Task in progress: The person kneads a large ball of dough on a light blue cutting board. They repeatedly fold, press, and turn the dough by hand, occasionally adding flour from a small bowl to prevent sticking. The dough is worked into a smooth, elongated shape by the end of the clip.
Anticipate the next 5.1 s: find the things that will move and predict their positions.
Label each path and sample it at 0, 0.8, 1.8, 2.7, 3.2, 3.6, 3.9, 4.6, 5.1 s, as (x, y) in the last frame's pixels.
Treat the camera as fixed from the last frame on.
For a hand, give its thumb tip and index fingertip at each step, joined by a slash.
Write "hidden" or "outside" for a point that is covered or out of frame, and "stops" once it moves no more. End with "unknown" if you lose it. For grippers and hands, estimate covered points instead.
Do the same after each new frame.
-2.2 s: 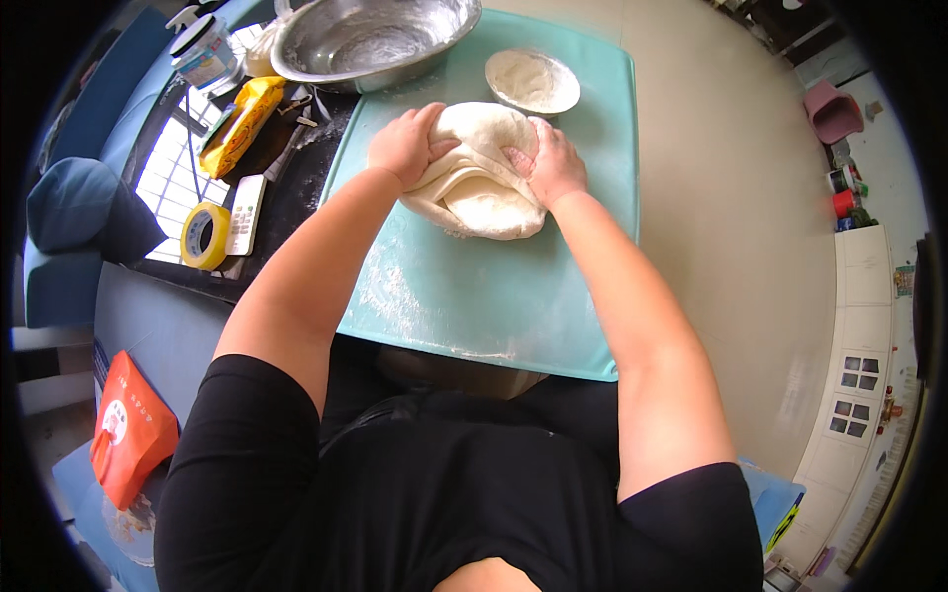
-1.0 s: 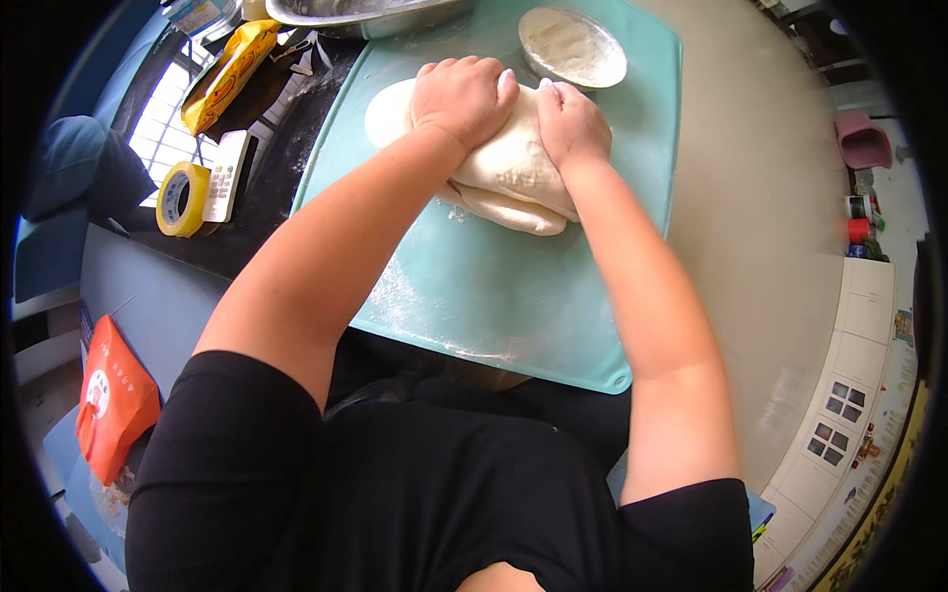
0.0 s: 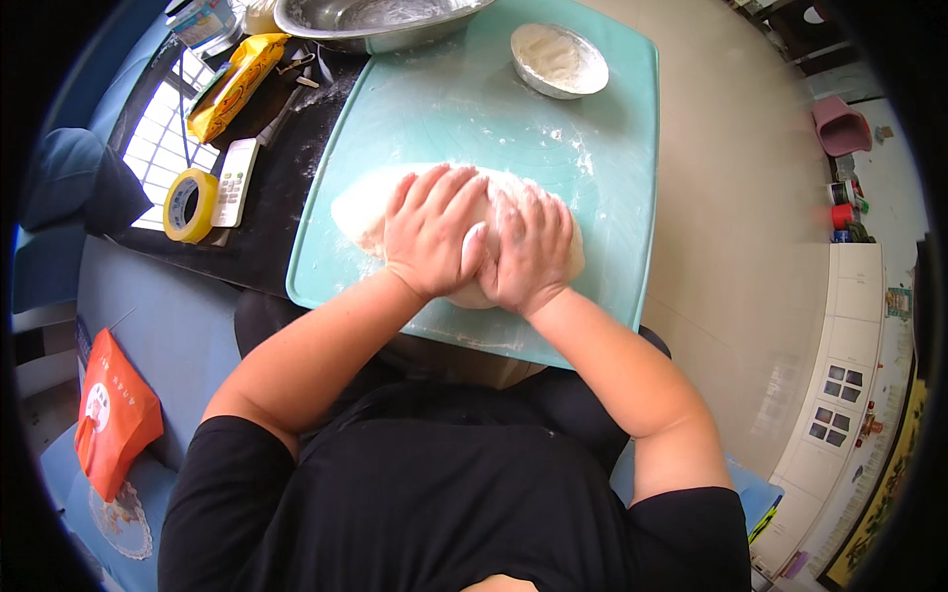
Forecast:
large white dough ball: (459, 232) (466, 162) (519, 197) (436, 199) (395, 203) (397, 201) (403, 201) (402, 202) (441, 194)
left hand: (480, 225)/(479, 177) (408, 200)/(404, 198) (479, 219)/(457, 184) (418, 176)/(408, 131) (353, 198)/(342, 160) (355, 189)/(343, 154) (358, 183)/(348, 151) (355, 179)/(347, 151) (455, 171)/(399, 126)
right hand: (477, 236)/(496, 187) (507, 226)/(544, 146) (579, 232)/(593, 213) (543, 152)/(537, 144) (529, 57)/(540, 45) (535, 52)/(529, 48) (564, 120)/(556, 112) (492, 244)/(485, 196) (518, 195)/(522, 170)

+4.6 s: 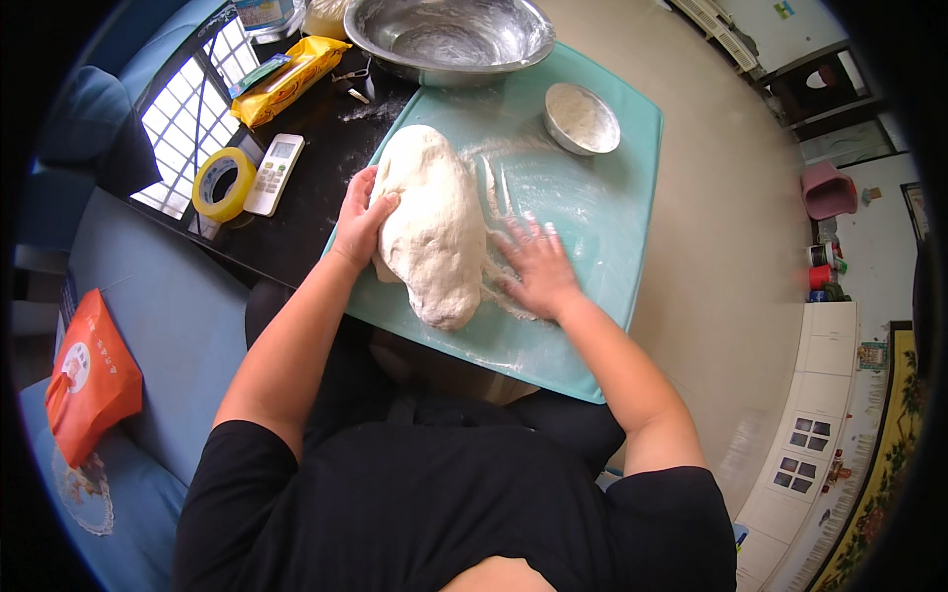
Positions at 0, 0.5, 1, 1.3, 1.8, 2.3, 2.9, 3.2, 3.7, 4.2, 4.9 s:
large white dough ball: (430, 225) (469, 224) (529, 221) (533, 238) (531, 224) (519, 240) (508, 230) (507, 214) (513, 278) (506, 230) (507, 253)
left hand: (394, 196)/(386, 169) (487, 206)/(441, 157) (510, 240)/(486, 203) (517, 283)/(509, 205) (511, 259)/(512, 234) (509, 263)/(505, 247) (530, 145)/(496, 132) (506, 127)/(468, 126) (512, 271)/(519, 243) (519, 169)/(514, 155) (530, 186)/(520, 181)
right hand: (500, 276)/(499, 233) (534, 235)/(537, 214) (513, 275)/(563, 242) (564, 256)/(564, 235) (520, 268)/(573, 226) (531, 231)/(545, 213) (534, 164)/(548, 151) (531, 155)/(552, 151) (524, 273)/(552, 237) (532, 178)/(543, 162) (542, 195)/(553, 184)

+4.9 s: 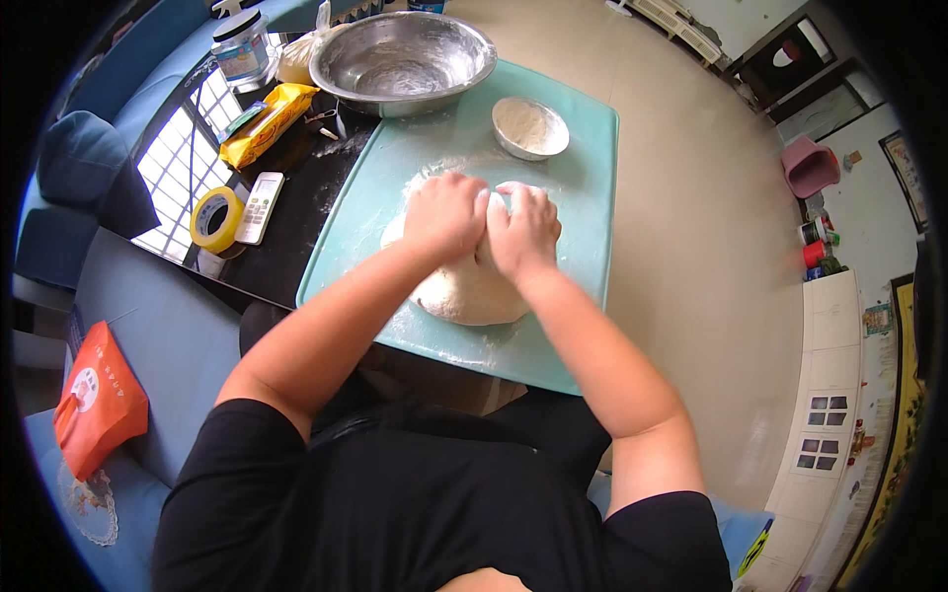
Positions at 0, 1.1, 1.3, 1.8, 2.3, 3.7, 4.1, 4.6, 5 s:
large white dough ball: (470, 259) (471, 218) (462, 214) (461, 261) (465, 216) (459, 218) (461, 209) (473, 255) (468, 219)
left hand: (481, 195)/(475, 192) (477, 157)/(467, 157) (472, 150)/(458, 154) (467, 261)/(468, 225) (483, 154)/(474, 158) (498, 178)/(486, 161) (497, 162)/(477, 161) (465, 272)/(470, 242) (487, 200)/(485, 175)
right hand: (494, 201)/(506, 191) (494, 152)/(498, 159) (485, 155)/(493, 161) (473, 267)/(486, 233) (494, 161)/(498, 162) (487, 200)/(497, 166) (483, 189)/(497, 159) (467, 264)/(482, 232) (484, 189)/(490, 174)

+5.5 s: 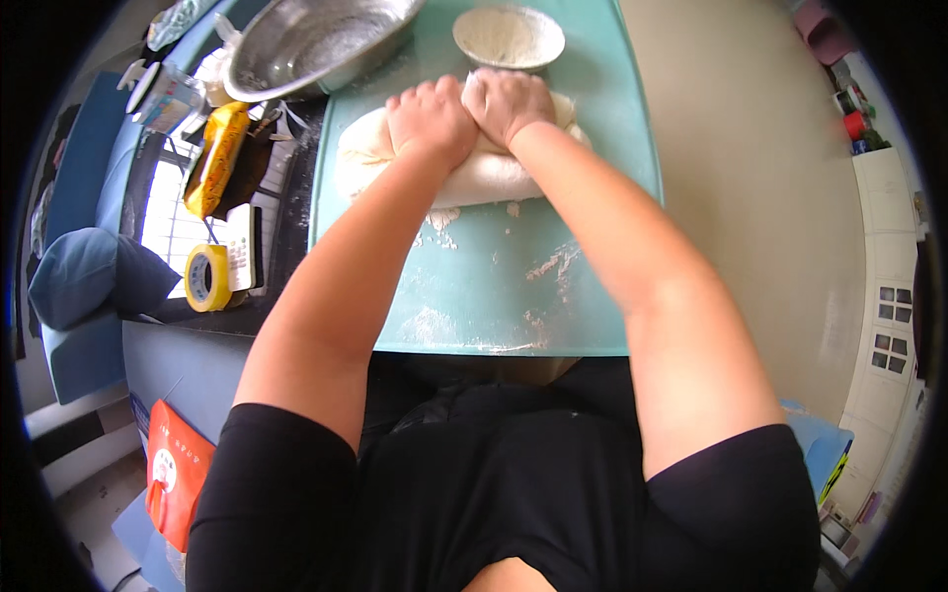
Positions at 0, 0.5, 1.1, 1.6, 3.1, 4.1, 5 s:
large white dough ball: (464, 151) (474, 226) (464, 162) (460, 156) (455, 165) (460, 165) (465, 209)
left hand: (470, 99)/(456, 94) (447, 227)/(427, 191) (411, 110)/(390, 119) (418, 105)/(404, 118) (431, 113)/(416, 122) (468, 108)/(451, 109) (461, 210)/(455, 173)
right hand: (476, 87)/(486, 94) (496, 223)/(512, 172) (505, 108)/(518, 113) (506, 102)/(518, 110) (469, 107)/(489, 111) (493, 104)/(505, 110) (472, 213)/(475, 174)

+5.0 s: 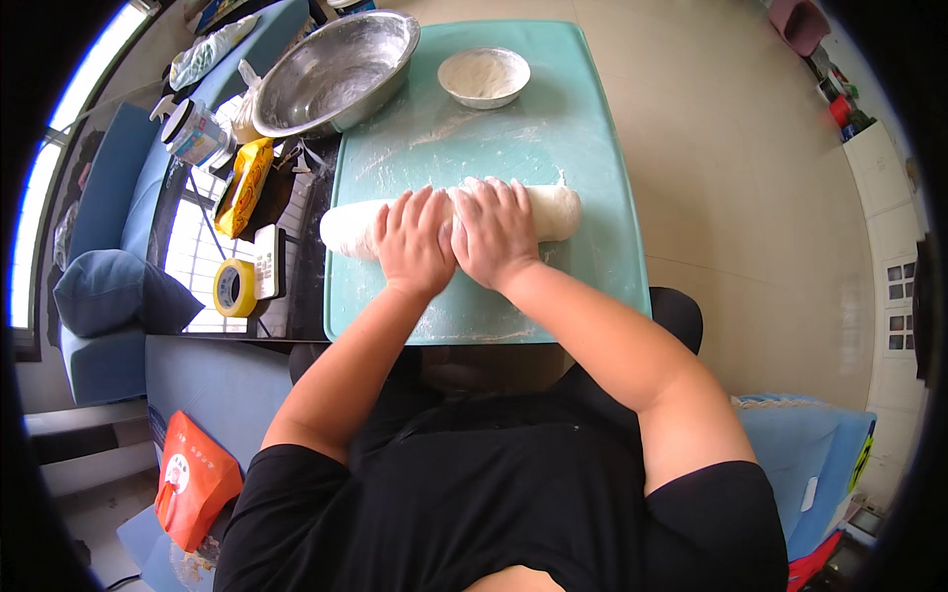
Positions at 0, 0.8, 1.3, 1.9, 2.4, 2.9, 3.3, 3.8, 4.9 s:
large white dough ball: (450, 221) (450, 177) (435, 172) (464, 202) (472, 230) (433, 237) (408, 240) (424, 230) (463, 229)
left hand: (447, 221)/(440, 192) (442, 113)/(439, 124) (368, 179)/(332, 176) (431, 158)/(421, 126) (466, 221)/(471, 205) (445, 247)/(444, 237) (377, 231)/(366, 211) (405, 204)/(388, 178) (469, 163)/(440, 160)
right hand: (456, 222)/(456, 190) (455, 111)/(463, 120) (500, 200)/(511, 126) (527, 235)/(535, 188) (528, 230)/(520, 186) (416, 210)/(407, 188) (405, 245)/(386, 214) (412, 221)/(395, 196) (513, 154)/(521, 146)

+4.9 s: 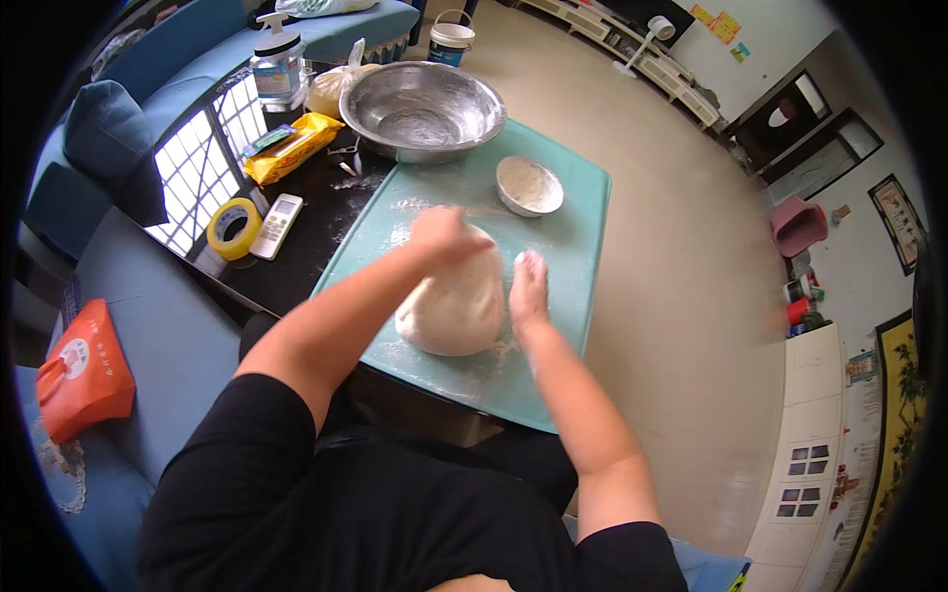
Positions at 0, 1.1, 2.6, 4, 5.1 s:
large white dough ball: (452, 293) (451, 276) (459, 259) (462, 260) (466, 277)
left hand: (485, 246)/(461, 231) (463, 202)/(455, 203) (468, 194)/(461, 198) (492, 209)/(485, 202) (472, 285)/(472, 250)
right hand: (517, 256)/(522, 252) (480, 198)/(477, 213) (484, 197)/(485, 209) (496, 200)/(495, 206) (464, 283)/(485, 253)

